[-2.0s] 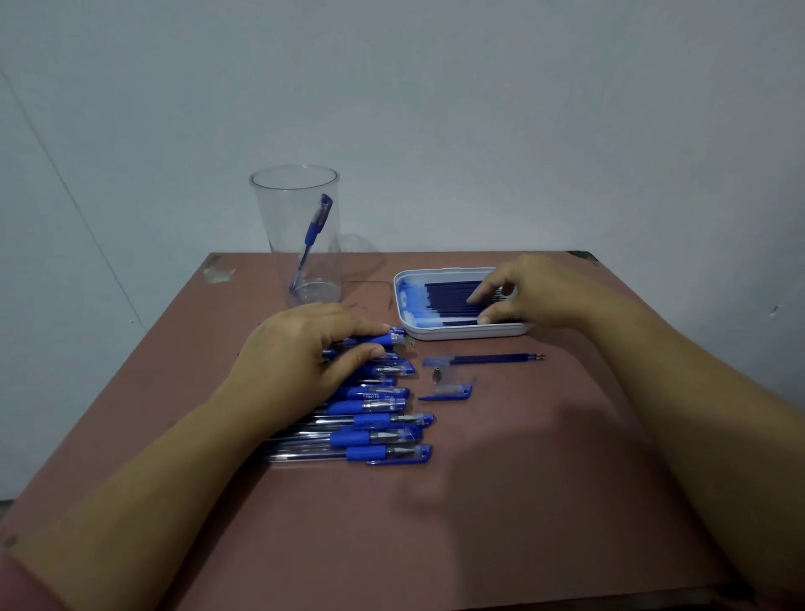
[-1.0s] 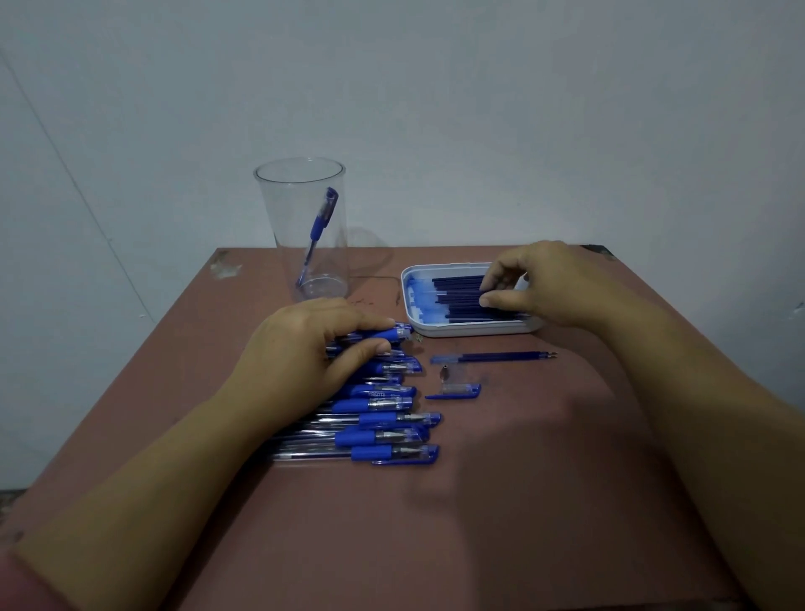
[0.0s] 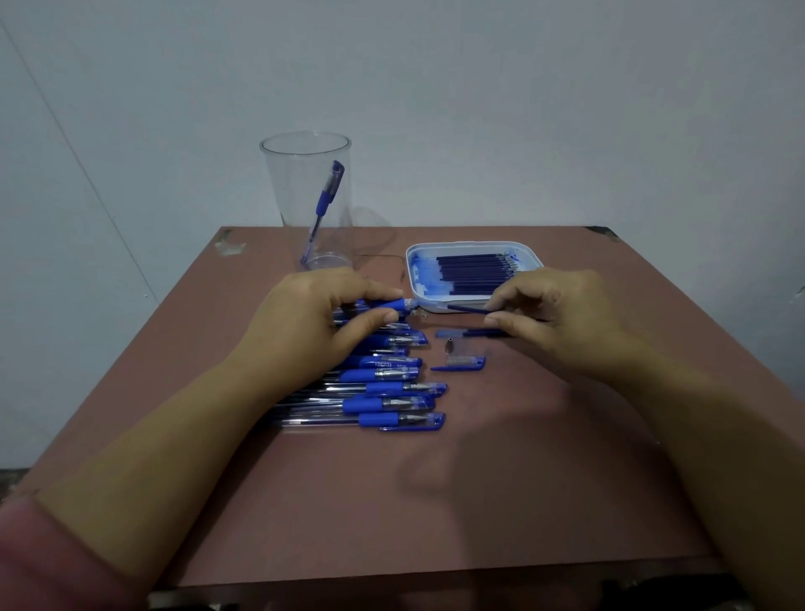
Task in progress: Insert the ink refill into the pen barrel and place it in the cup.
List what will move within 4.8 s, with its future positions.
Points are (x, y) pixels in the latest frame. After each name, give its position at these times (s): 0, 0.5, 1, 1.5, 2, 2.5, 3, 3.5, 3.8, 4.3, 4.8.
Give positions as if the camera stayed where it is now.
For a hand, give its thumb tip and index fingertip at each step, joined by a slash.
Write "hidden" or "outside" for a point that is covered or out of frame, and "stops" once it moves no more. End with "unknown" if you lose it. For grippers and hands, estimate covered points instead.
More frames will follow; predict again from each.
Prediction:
blue ink refill: (481, 310) (442, 317) (434, 309) (426, 311) (425, 309) (423, 309) hidden hidden hidden hidden hidden
silver pen tip cone: (449, 346) (449, 346) (449, 346) (449, 346) (449, 341) (458, 309) (430, 316) (429, 314) (425, 314) (426, 317) (431, 318)
left hand: (394, 308)/(401, 285) (407, 322)/(414, 302) (404, 317)/(410, 294) (404, 316)/(410, 295) (403, 317)/(410, 295) (401, 317)/(409, 294) (406, 319)/(416, 299) (408, 319)/(416, 298) (402, 318)/(412, 298) (406, 324)/(417, 300) (409, 326)/(419, 300)
right hand: (487, 319)/(489, 314) (450, 325)/(446, 310) (458, 320)/(448, 287) (459, 318)/(435, 293) (450, 341)/(437, 335) (472, 311)/(466, 309) (440, 321)/(434, 310) (429, 327)/(427, 298) (431, 319)/(429, 296) (432, 315)/(432, 314) (433, 324)/(431, 303)

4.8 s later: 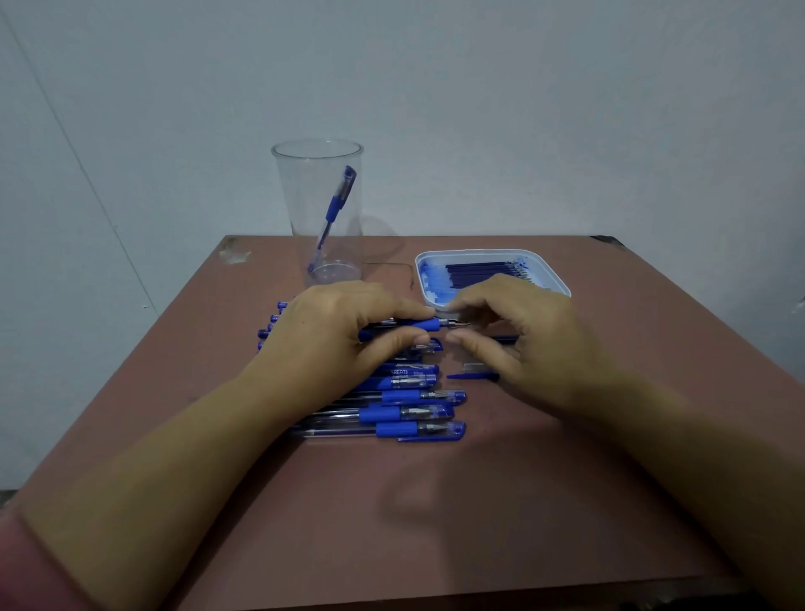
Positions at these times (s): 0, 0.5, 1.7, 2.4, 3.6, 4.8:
blue-grip pen barrel: (387, 326) (389, 327) (393, 328) (415, 129) (333, 213) (333, 213)
clear pen cap with blue clip: (474, 372) (474, 372) (461, 324) (488, 117) (341, 180) (341, 180)
left hand: (428, 330)/(437, 304) (427, 330)/(436, 306) (414, 330)/(430, 307) (301, 214)/(280, 141) (339, 235)/(288, 150) (440, 327)/(445, 298)
right hand: (450, 329)/(448, 307) (452, 322)/(453, 319) (452, 326)/(451, 314) (468, 116)/(505, 93) (381, 221)/(371, 196) (494, 312)/(485, 309)

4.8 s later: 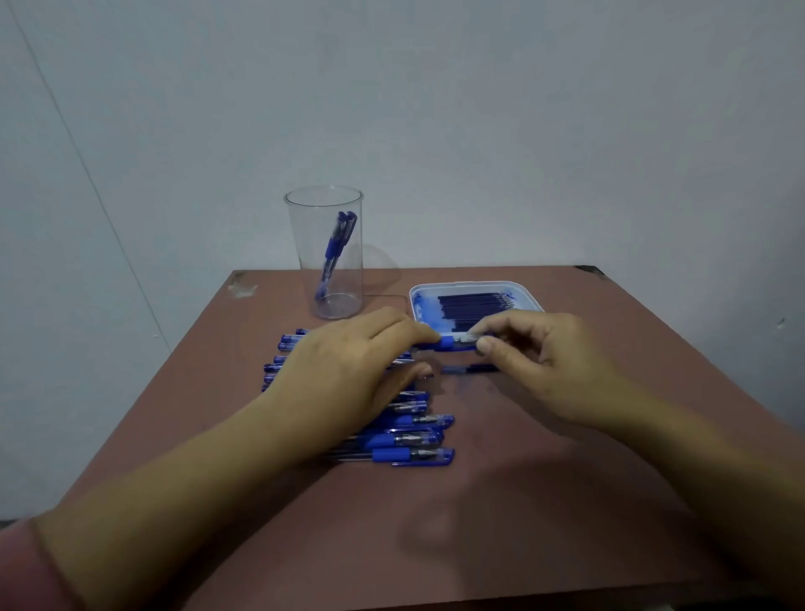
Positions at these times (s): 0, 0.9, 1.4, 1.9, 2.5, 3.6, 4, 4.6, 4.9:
blue-grip pen barrel: (413, 345) (405, 374) (382, 363) (389, 373) (389, 371) (388, 368) (389, 368) (390, 367) (384, 362)
clear pen cap with blue clip: (468, 341) (469, 369) (475, 403) (464, 406) stops
silver pen tip cone: hidden hidden (436, 358) (446, 368) (450, 366) (449, 364) (446, 363) (446, 363) (461, 351)
left hand: (428, 359)/(433, 332) (430, 366)/(452, 352) (406, 366)/(416, 342) (419, 379)/(429, 353) (420, 372)/(427, 349) (420, 371)/(429, 347) (421, 372)/(428, 347) (420, 372)/(428, 347) (414, 364)/(421, 340)
right hand: (477, 344)/(468, 342) (469, 364)/(459, 359) (474, 399)/(473, 395) (450, 365)/(439, 364) (448, 377)/(448, 359) (448, 370)/(441, 346) (452, 358)/(444, 354) (450, 360)/(438, 346) (463, 353)/(454, 342)

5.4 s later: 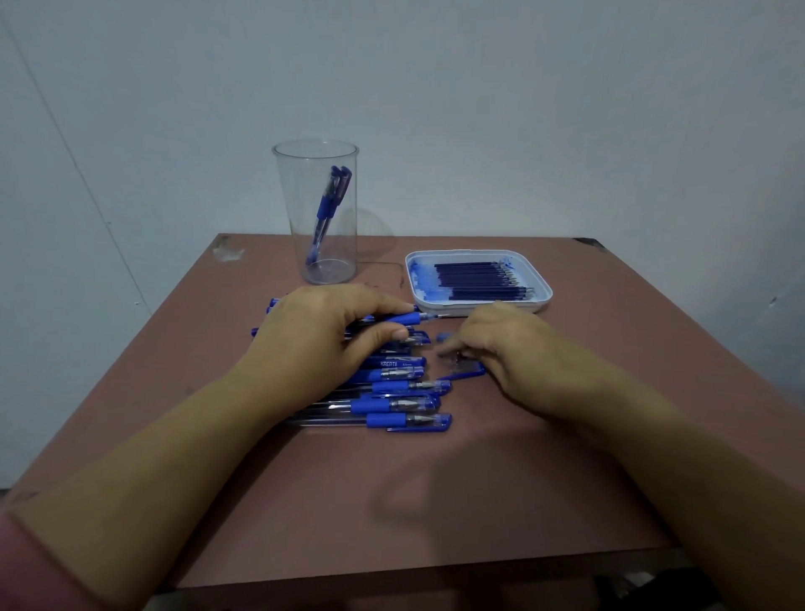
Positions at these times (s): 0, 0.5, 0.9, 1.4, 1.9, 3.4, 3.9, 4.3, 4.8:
blue ink refill: (429, 315) (433, 316) (454, 325) (466, 330) (505, 314) (500, 329) stops
blue ink refill: hidden hidden hidden hidden hidden hidden (480, 288) (493, 261) (499, 311)
left hand: (404, 322)/(411, 302) (406, 324)/(416, 303) (415, 332)/(423, 310) (418, 338)/(423, 312) (396, 322)/(401, 299) stops
right hand: (465, 344)/(433, 348) (470, 363)/(471, 354) (471, 328)/(461, 318) (464, 335)/(451, 306) (515, 316)/(504, 307) (476, 296)/(471, 288) (476, 288)/(471, 287) (480, 265)/(470, 259) (484, 313)/(480, 298)

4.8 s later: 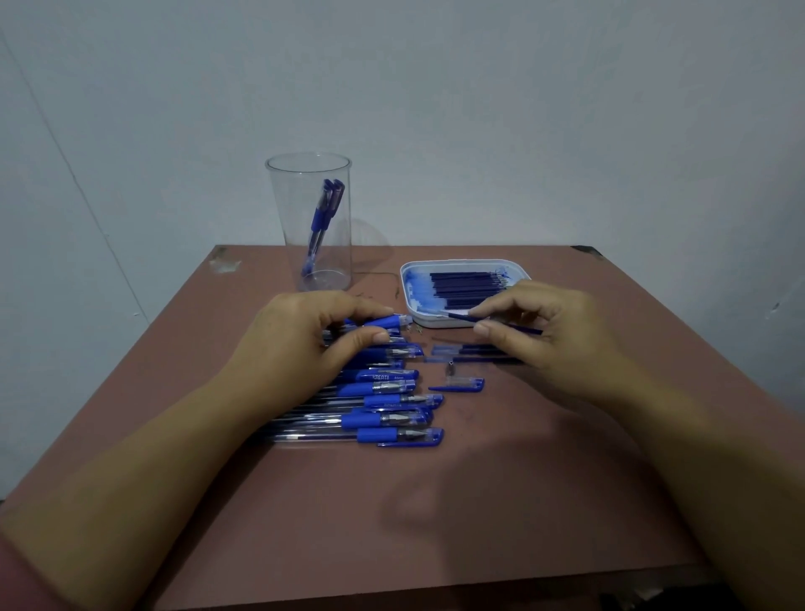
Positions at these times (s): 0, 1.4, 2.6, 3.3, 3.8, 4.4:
blue-grip pen barrel: (362, 325) (362, 332) (364, 335) stops
silver pen tip cone: (450, 369) (450, 369) (447, 368) (441, 328) (427, 337) (428, 335)
blue ink refill: (491, 322) (446, 326) (421, 332) (420, 330) hidden hidden
left hand: (386, 332)/(395, 305) (393, 340)/(400, 317) (398, 344)/(409, 321) (397, 342)/(409, 319) (405, 346)/(414, 323) (407, 345)/(416, 322)
right hand: (475, 325)/(471, 310) (472, 333)/(472, 321) (448, 362)/(435, 360) (448, 335)/(444, 323) (429, 334)/(425, 328) (433, 336)/(427, 323)

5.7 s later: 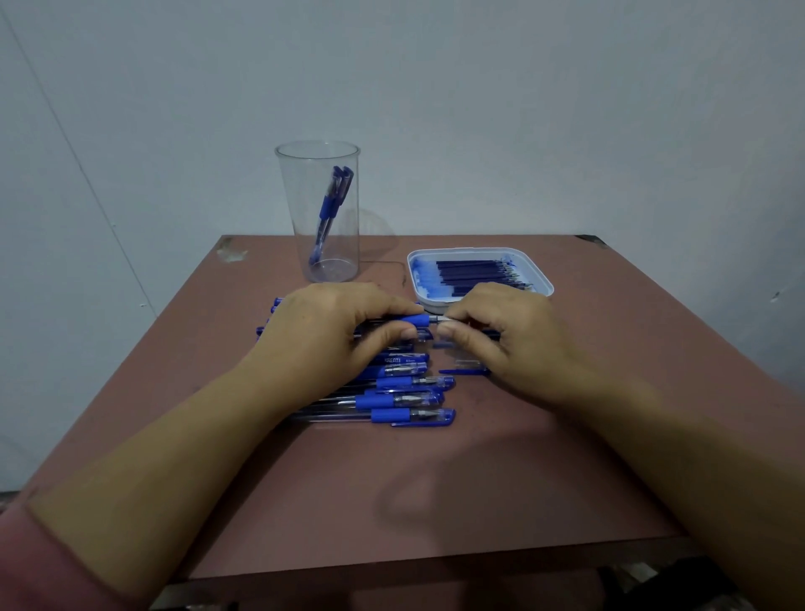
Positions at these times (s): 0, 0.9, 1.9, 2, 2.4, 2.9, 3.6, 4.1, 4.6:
blue-grip pen barrel: (382, 322) (375, 315) (390, 330) (388, 324) (383, 199) (367, 114) (337, 207) stops
clear pen cap with blue clip: (467, 368) (473, 369) (456, 331) (453, 325) (446, 180) (414, 90) (342, 177) stops
left hand: (417, 323)/(427, 303) (404, 316)/(406, 296) (419, 331)/(418, 318) (416, 326)/(416, 311) (302, 205)/(294, 172) (332, 229)/(298, 153) (324, 223)/(291, 142) (392, 355)/(366, 287) (389, 366)/(366, 303)
right hand: (440, 320)/(442, 324) (469, 373)/(467, 361) (439, 332)/(442, 323) (436, 330)/(437, 321) (428, 187)/(429, 173) (408, 98)/(434, 78) (367, 177)/(353, 147) (399, 304)/(391, 300) (409, 335)/(399, 317)

